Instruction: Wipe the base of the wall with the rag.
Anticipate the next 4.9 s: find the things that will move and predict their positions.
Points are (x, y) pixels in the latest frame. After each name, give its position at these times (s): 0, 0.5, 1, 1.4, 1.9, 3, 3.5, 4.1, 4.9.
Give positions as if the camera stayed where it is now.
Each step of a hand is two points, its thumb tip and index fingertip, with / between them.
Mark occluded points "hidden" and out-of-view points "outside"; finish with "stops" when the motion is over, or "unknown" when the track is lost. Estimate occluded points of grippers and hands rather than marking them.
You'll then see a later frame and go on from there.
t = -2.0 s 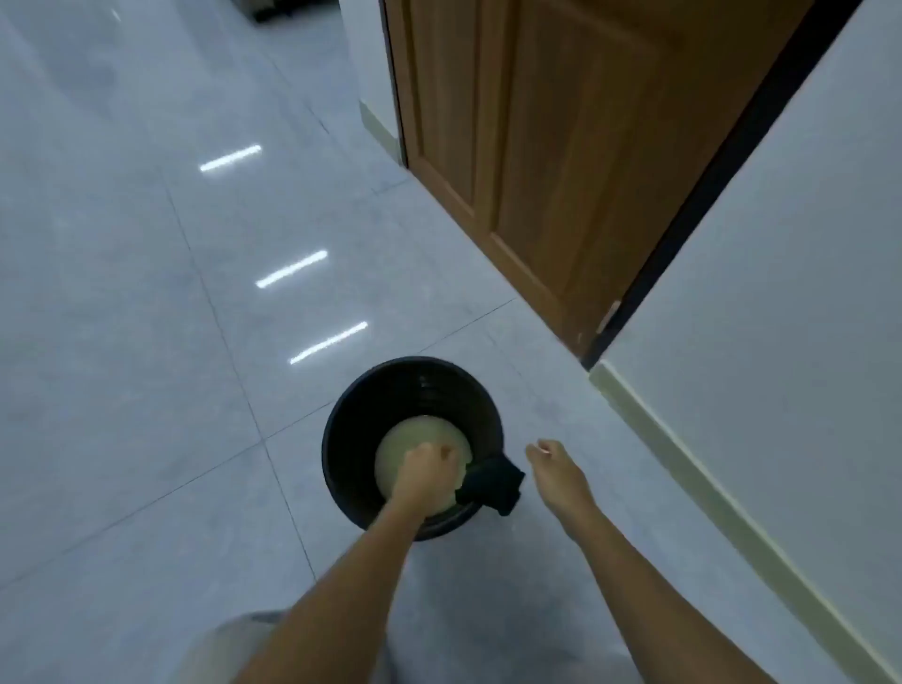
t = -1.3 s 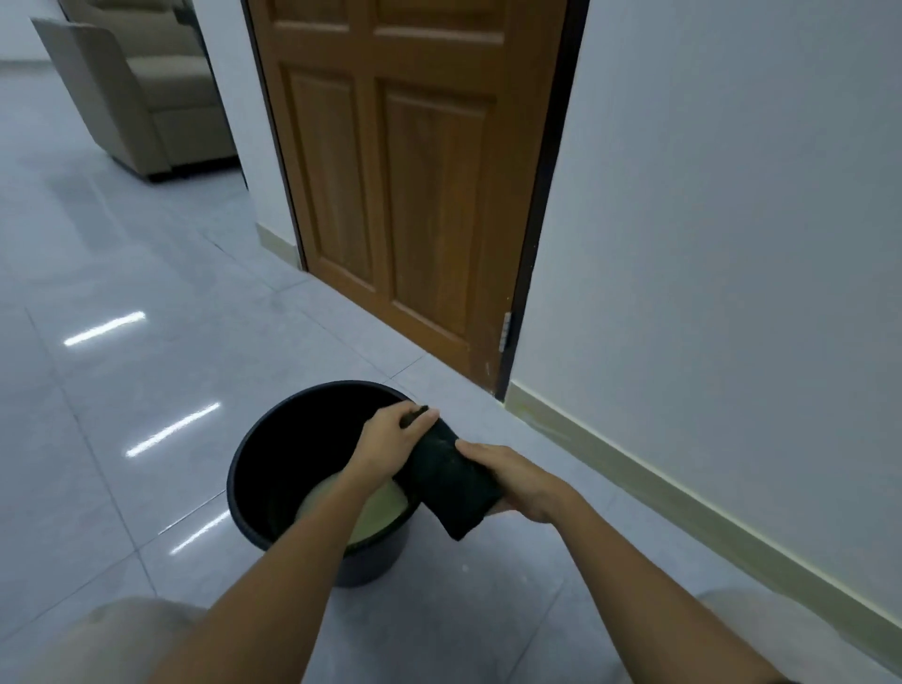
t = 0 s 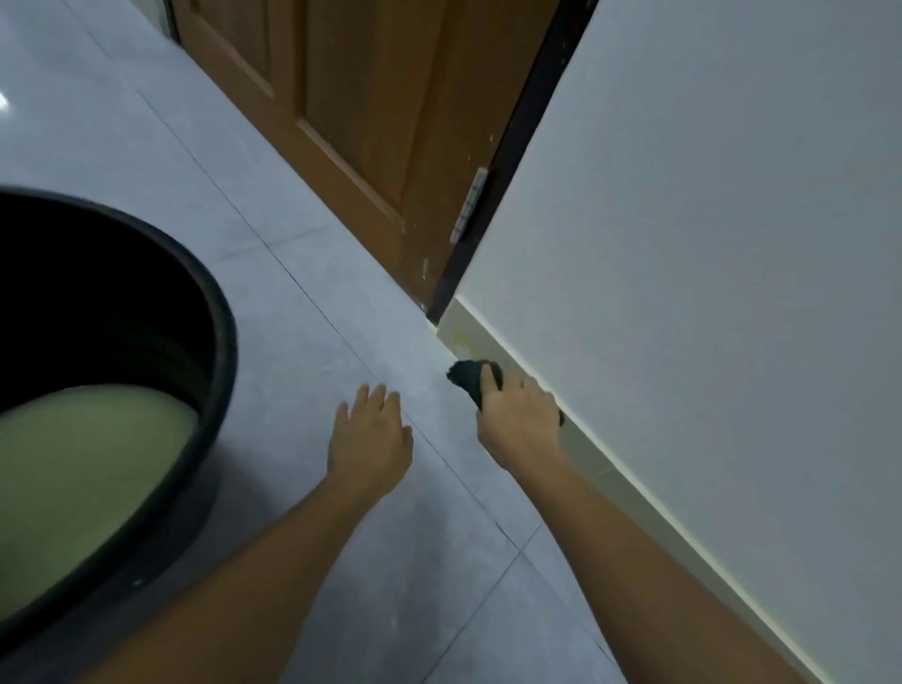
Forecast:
dark green rag: (486, 382) (454, 351) (476, 353) (494, 383) (504, 412) (478, 397) (511, 411) (557, 488) (601, 492)
left hand: (406, 416)/(393, 380) (420, 392)/(393, 350) (423, 396)/(399, 354) (423, 394)/(398, 353) (420, 400)/(395, 358) (433, 422)/(409, 381) (476, 463)/(451, 418) (483, 477)/(459, 427) (498, 485)/(481, 437)
right hand: (488, 403)/(489, 360) (459, 359)/(445, 326) (478, 362)/(471, 345) (491, 391)/(487, 377) (510, 422)/(510, 416) (484, 402)/(484, 402) (523, 419)/(510, 391) (567, 499)/(549, 464) (620, 511)/(599, 470)

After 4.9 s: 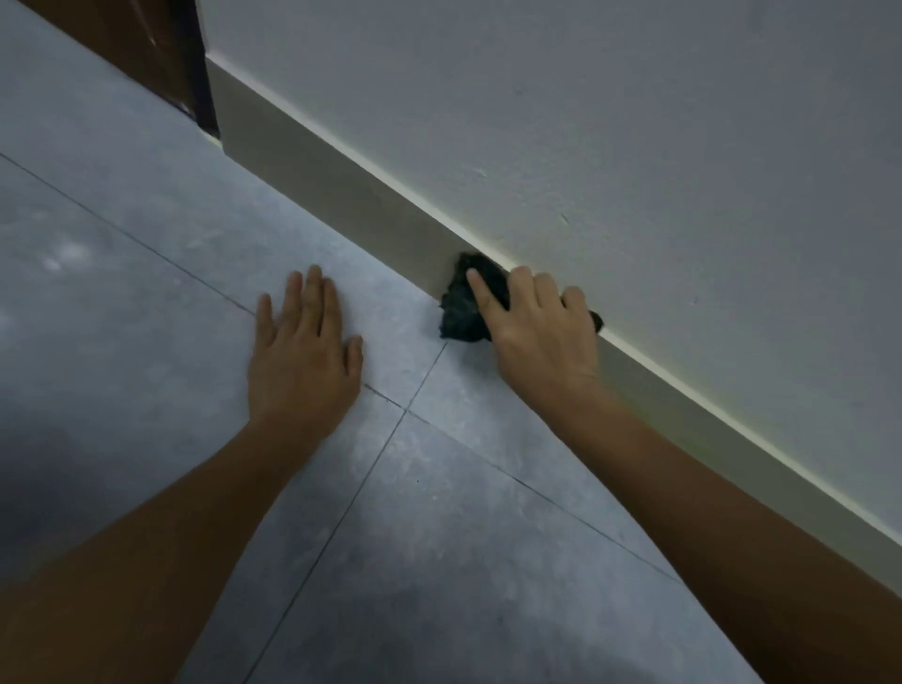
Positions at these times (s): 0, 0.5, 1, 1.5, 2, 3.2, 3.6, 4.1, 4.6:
dark green rag: (496, 302) (405, 243) (539, 350) (580, 370) (603, 403) (650, 438) (669, 457) (680, 454) (683, 442)
left hand: (357, 330)/(320, 273) (368, 336)/(315, 275) (406, 375)/(375, 319) (442, 380)/(393, 312) (453, 386)/(403, 316) (489, 401)/(465, 339) (567, 437)/(526, 369) stops
right hand: (522, 318)/(490, 275) (408, 254)/(387, 226) (569, 351)/(530, 311) (593, 377)/(557, 336) (614, 415)/(584, 372) (670, 462)/(640, 415) (687, 484)/(658, 432) (698, 469)/(662, 420) (699, 455)/(667, 411)

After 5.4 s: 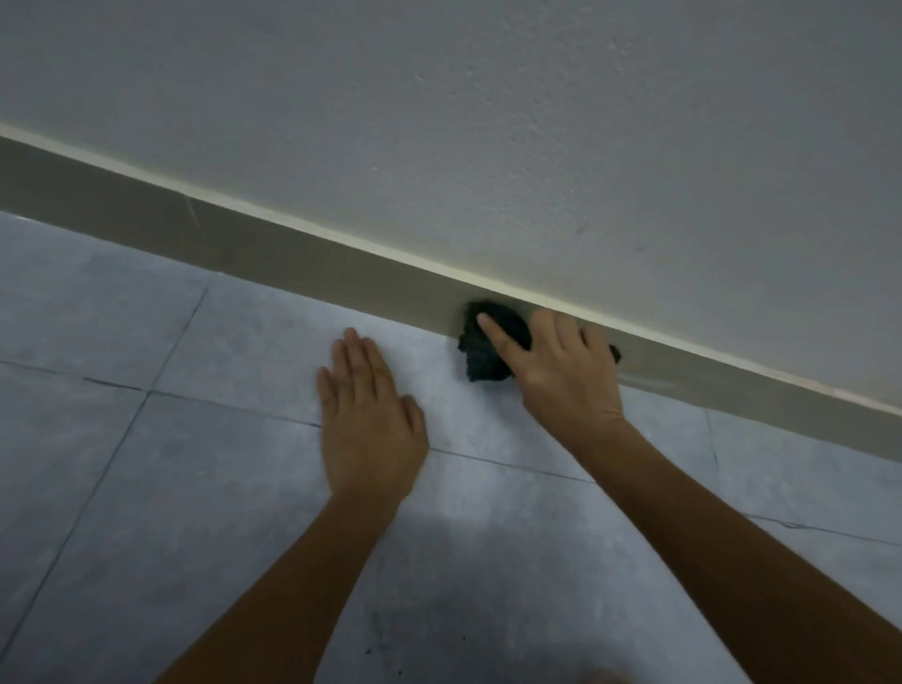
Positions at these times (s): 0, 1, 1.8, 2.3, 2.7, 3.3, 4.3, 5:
dark green rag: (514, 343) (467, 318) (609, 401) (635, 406) (615, 404) (646, 387) (695, 405) (639, 407)
left hand: (406, 387)/(359, 337) (454, 391)/(394, 331) (513, 404)/(451, 350) (536, 416)/(482, 353) (544, 430)/(492, 360) (542, 424)/(488, 362) (543, 423)/(504, 359) (547, 426)/(505, 363)
right hand: (542, 352)/(496, 311) (481, 329)/(439, 291) (624, 415)/(587, 374) (653, 428)/(618, 379) (628, 418)/(607, 372) (669, 376)/(671, 377) (701, 388)/(696, 377) (649, 386)/(638, 385)

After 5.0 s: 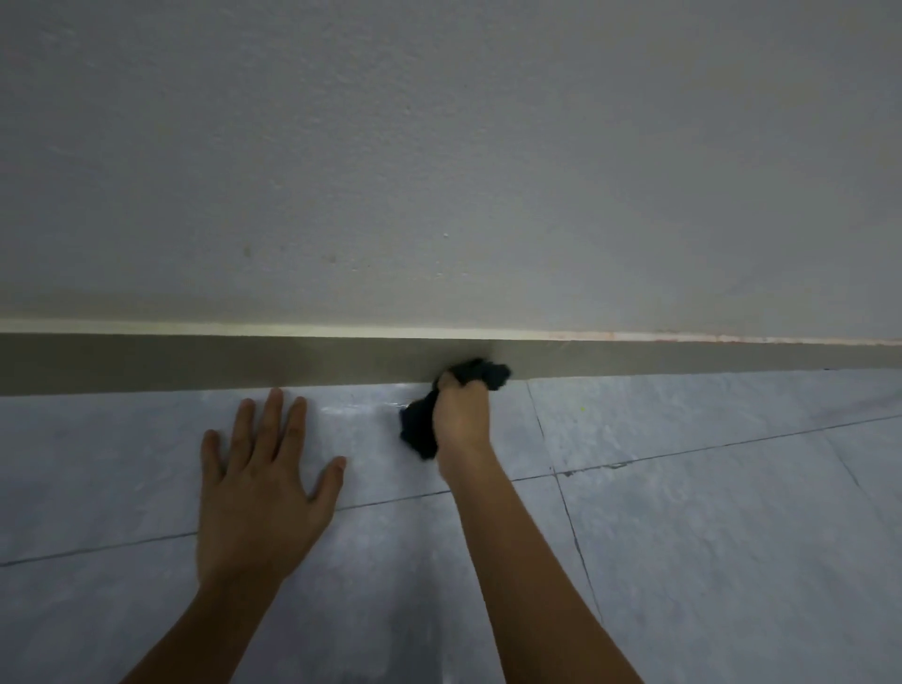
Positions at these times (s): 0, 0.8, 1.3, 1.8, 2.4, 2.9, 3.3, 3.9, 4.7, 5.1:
dark green rag: (445, 402) (457, 389) (373, 400) (299, 417) (514, 398) (442, 407) (397, 407) (493, 392) (121, 414) (181, 417)
left hand: (340, 457)/(290, 399) (333, 457)/(290, 403) (286, 459)/(214, 405) (190, 462)/(105, 411) (186, 465)/(104, 413) (188, 465)/(107, 414) (188, 469)/(106, 418) (195, 468)/(116, 423) outside outside
right hand: (447, 379)/(443, 379) (459, 369)/(455, 367) (373, 380)/(369, 382) (294, 395)/(285, 406) (506, 414)/(524, 381) (443, 429)/(455, 379) (392, 433)/(419, 379) (486, 406)/(519, 377) (153, 448)/(130, 400) (219, 462)/(193, 415)

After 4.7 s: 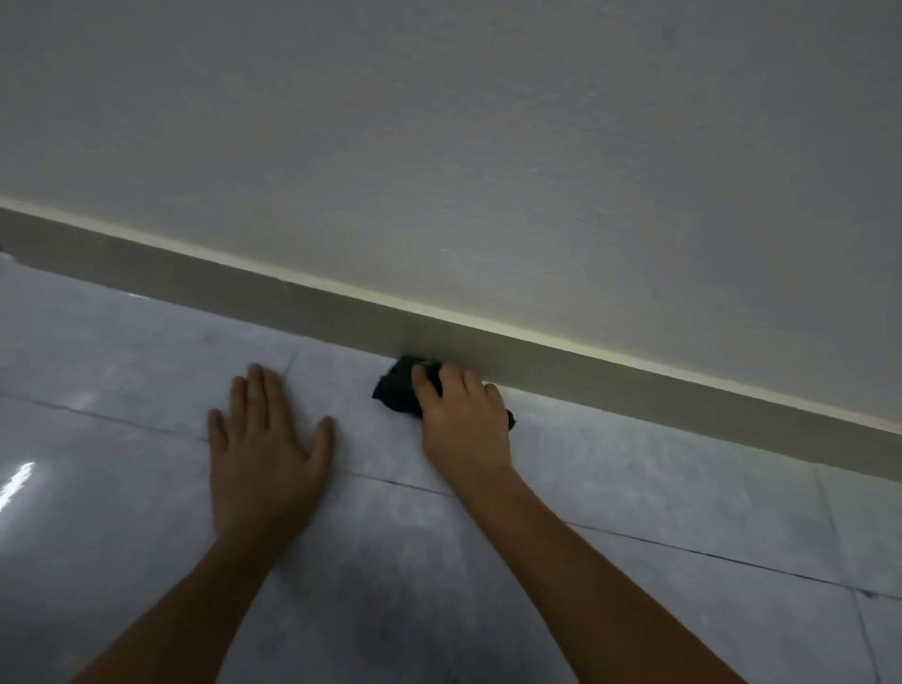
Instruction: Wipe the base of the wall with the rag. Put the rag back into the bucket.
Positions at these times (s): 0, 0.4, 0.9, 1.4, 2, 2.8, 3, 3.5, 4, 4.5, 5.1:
dark green rag: (424, 391) (464, 405) (433, 395) (275, 375) (100, 320) outside (248, 356) (272, 345) (277, 360) (292, 379) (119, 340)
left hand: (329, 417)/(265, 367) (290, 431)/(228, 371) (58, 413)/outside (70, 420)/outside outside outside (70, 431)/(4, 402) (98, 415)/(12, 390) (99, 423)/(12, 397) (111, 429)/(28, 403) (43, 301)/(112, 341)
right hand: (440, 424)/(432, 381) (486, 451)/(474, 405) (461, 438)/(442, 387) (301, 410)/(286, 364) (129, 342)/(125, 312) outside/(35, 272) (268, 354)/(229, 322) (310, 351)/(260, 302) (313, 386)/(269, 324) (322, 413)/(287, 346) (116, 341)/(85, 277)

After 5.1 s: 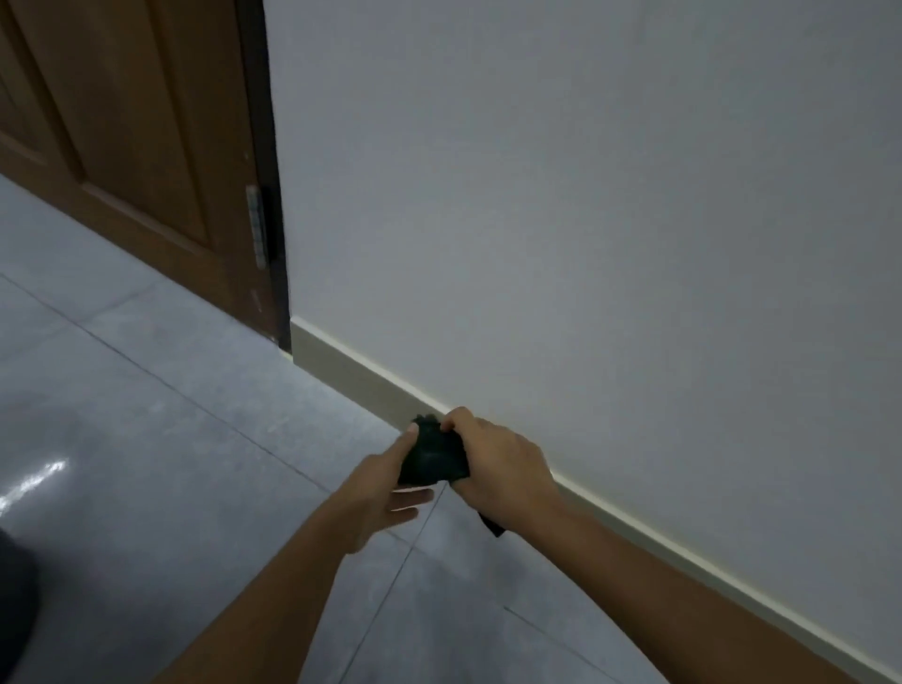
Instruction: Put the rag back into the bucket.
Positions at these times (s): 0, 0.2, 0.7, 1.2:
dark green rag: (444, 460) (469, 422) (679, 138) hidden
left hand: (418, 427)/(427, 454) (461, 389)/(459, 397) outside unknown
right hand: (449, 462)/(441, 419) (458, 441)/(470, 378) unknown

